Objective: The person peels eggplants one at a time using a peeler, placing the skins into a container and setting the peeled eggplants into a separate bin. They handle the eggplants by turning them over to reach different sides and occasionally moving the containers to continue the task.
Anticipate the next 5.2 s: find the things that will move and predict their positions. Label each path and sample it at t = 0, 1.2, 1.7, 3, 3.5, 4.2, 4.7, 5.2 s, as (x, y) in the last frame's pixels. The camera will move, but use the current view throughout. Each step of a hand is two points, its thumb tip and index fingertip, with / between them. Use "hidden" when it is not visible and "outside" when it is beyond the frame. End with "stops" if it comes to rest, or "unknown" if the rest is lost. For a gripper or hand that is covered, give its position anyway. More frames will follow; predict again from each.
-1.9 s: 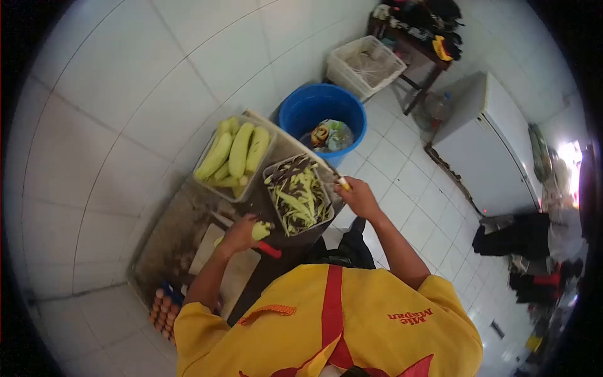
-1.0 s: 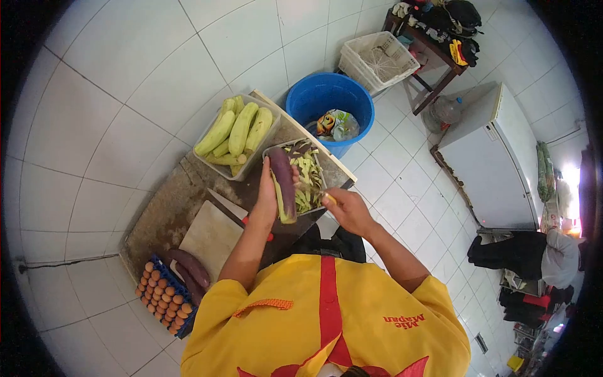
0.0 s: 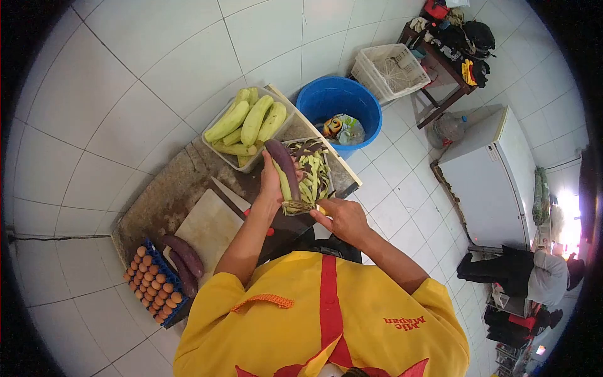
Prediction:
partly peeled eggplant: (285, 172) (290, 216) (272, 205) (273, 212) (274, 212) (278, 213) (282, 211) (288, 189)
yellow and white handled peeler: (317, 208) (305, 180) (315, 187) (286, 191) (291, 185) (292, 185) (311, 183) (315, 178)
left hand: (263, 150)/(291, 158) (289, 189)/(302, 201) (266, 178)/(286, 187) (263, 188)/(278, 196) (278, 189)/(281, 191) (285, 206)/(282, 203) (284, 191)/(288, 191) (279, 162)/(299, 168)
right hand: (314, 213)/(321, 206) (302, 181)/(310, 185) (314, 174)/(308, 204) (281, 193)/(294, 194) (285, 186)/(295, 189) (288, 181)/(293, 185) (309, 168)/(304, 191) (316, 165)/(309, 191)

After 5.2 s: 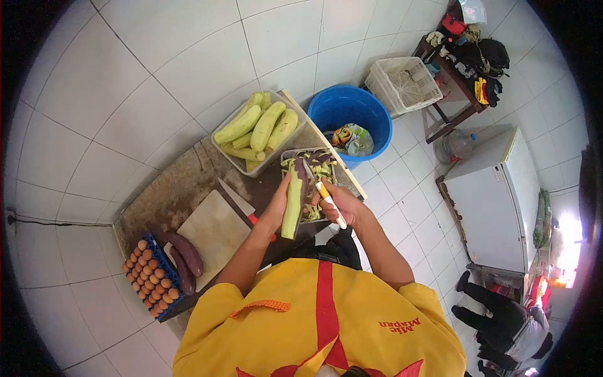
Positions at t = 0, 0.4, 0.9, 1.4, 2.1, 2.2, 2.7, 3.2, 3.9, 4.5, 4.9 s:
partly peeled eggplant: (294, 199) (294, 199) (293, 208) (294, 222) (292, 212) (290, 212) (287, 207) (289, 174) (294, 180) (294, 214) (272, 213)
yellow and white handled peeler: (322, 190) (329, 188) (327, 192) (322, 190) (321, 193) (321, 199) (324, 191) (321, 215) (316, 203) (332, 180) (397, 223)
left hand: (288, 172)/(307, 179) (291, 173)/(302, 177) (307, 203)/(302, 182) (308, 225)/(304, 201) (293, 224)/(289, 199) (293, 223)/(287, 199) (291, 184)/(299, 189) (271, 149)/(297, 150) (274, 154)/(301, 157) (290, 182)/(308, 196) (266, 180)/(290, 190)
right hand: (323, 178)/(315, 203) (333, 176)/(321, 201) (326, 197)/(332, 192) (320, 192)/(329, 192) (322, 195)/(330, 203) (318, 201)/(325, 205) (324, 194)/(328, 201) (316, 220)/(326, 215) (311, 210)/(322, 203) (328, 185)/(339, 188) (400, 224)/(396, 224)

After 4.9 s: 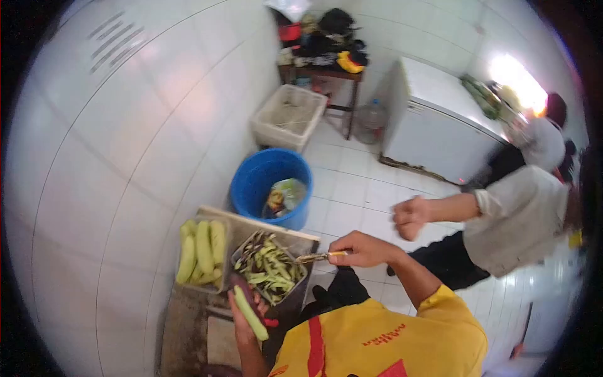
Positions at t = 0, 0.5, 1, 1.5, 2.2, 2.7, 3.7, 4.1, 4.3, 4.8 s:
partly peeled eggplant: (249, 308) (258, 291) (262, 306) (267, 314) (266, 307) (253, 293) (259, 289) (254, 291) (248, 280) (242, 273)
yellow and white handled peeler: (330, 254) (296, 265) (271, 280) (264, 270) (270, 273) (272, 274) (280, 276) (273, 271) (275, 286) (278, 284)
left hand: (227, 289)/(248, 284) (237, 274)/(260, 273) (272, 295)/(260, 281) (281, 314)/(270, 295) (279, 305)/(266, 287) (250, 287)/(252, 270) (257, 279)/(258, 269) (235, 279)/(252, 268) (221, 272)/(246, 259) (219, 267)/(235, 254)
right hand: (329, 255)/(332, 254) (294, 271)/(303, 266) (269, 286)/(277, 278) (263, 273)/(275, 271) (267, 273)/(278, 272) (268, 265)/(279, 286) (276, 265)/(285, 286) (275, 272)/(283, 279) (275, 291)/(280, 284) (279, 290)/(286, 281)

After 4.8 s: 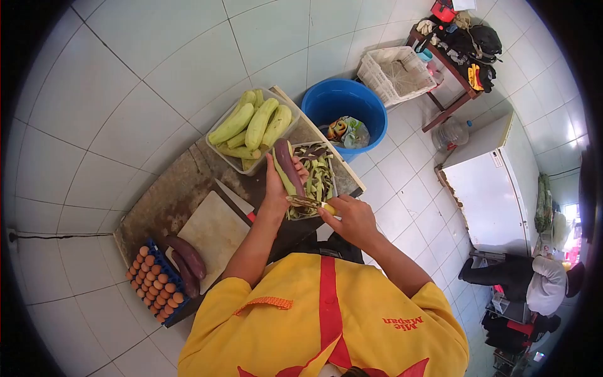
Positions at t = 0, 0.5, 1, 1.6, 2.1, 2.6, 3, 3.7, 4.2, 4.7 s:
partly peeled eggplant: (287, 172) (296, 177) (296, 218) (274, 180) (278, 172) (271, 167) (265, 162) (285, 207) (280, 214) (292, 197)
yellow and white handled peeler: (322, 205) (317, 196) (311, 178) (311, 209) (315, 208) (309, 210) (303, 201) (296, 181) (317, 191) (319, 191)
left hand: (267, 152)/(294, 149) (274, 158)/(301, 160) (290, 192)/(305, 201) (255, 162)/(284, 157) (258, 154)/(286, 148) (250, 153)/(280, 144) (245, 147)/(273, 137) (276, 184)/(291, 186) (280, 195)/(289, 194) (289, 179)/(307, 180)
right hand: (320, 213)/(330, 208) (315, 202)/(327, 199) (312, 179)/(321, 185) (310, 215)/(319, 210) (313, 215)/(324, 208) (307, 217)/(318, 209) (298, 208)/(312, 202) (293, 182)/(308, 186) (320, 179)/(314, 207) (321, 178)/(317, 209)

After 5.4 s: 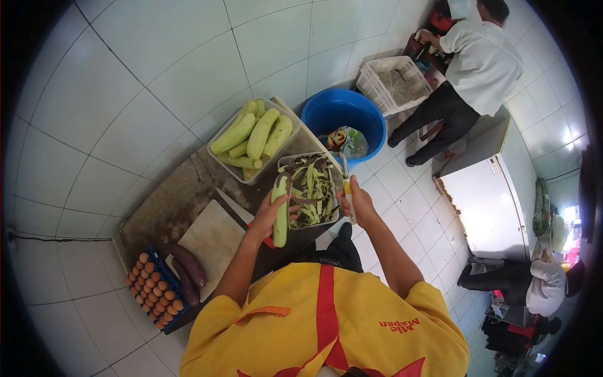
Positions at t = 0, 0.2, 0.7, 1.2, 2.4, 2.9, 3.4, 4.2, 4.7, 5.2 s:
partly peeled eggplant: (281, 209) (276, 212) (293, 221) (289, 219) (283, 216) (284, 219) (276, 214) (279, 186) (278, 189) (287, 225)
yellow and white handled peeler: (347, 186) (339, 185) (315, 202) (314, 209) (315, 200) (324, 196) (324, 201) (322, 225) (305, 223) (307, 192)
left hand: (285, 194)/(288, 188) (286, 201)/(285, 194) (306, 218)/(298, 202) (298, 225)/(287, 203) (300, 216)/(287, 196) (299, 218)/(289, 199) (285, 204)/(277, 192) (258, 164)/(282, 167) (261, 165)/(283, 171) (281, 200)/(295, 203)
right hand: (354, 175)/(339, 197) (340, 187)/(340, 201) (314, 203)/(326, 209) (313, 209)/(320, 216) (318, 202)/(324, 211) (325, 196)/(330, 210) (328, 201)/(333, 213) (318, 228)/(330, 230) (300, 229)/(313, 225) (303, 195)/(315, 197)

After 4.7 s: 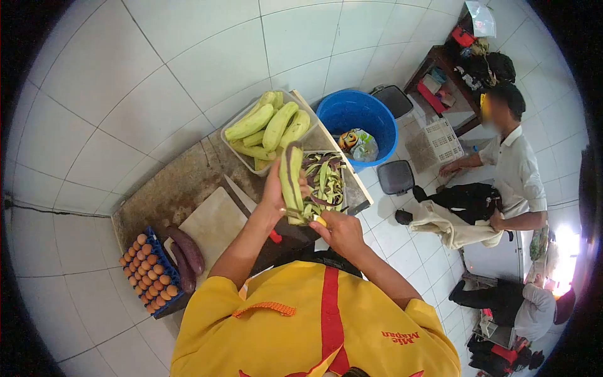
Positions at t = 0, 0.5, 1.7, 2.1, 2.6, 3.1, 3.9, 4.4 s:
partly peeled eggplant: (292, 183) (296, 219) (298, 223) (295, 217) (296, 216) (295, 223) (298, 219) (296, 214)
yellow and white handled peeler: (317, 220) (320, 189) (325, 198) (326, 198) (325, 203) (321, 193) (325, 197) (328, 197)
left hand: (278, 156)/(299, 165) (294, 194)/(307, 199) (298, 199)/(306, 202) (311, 206)/(306, 196) (298, 190)/(305, 191) (298, 201)/(303, 198) (306, 203)/(309, 197) (311, 209)/(307, 195)
right hand: (311, 225)/(325, 222) (316, 191)/(328, 195) (326, 196)/(332, 205) (325, 199)/(333, 209) (322, 205)/(332, 210) (321, 192)/(321, 206) (326, 200)/(328, 211) (329, 199)/(331, 213)

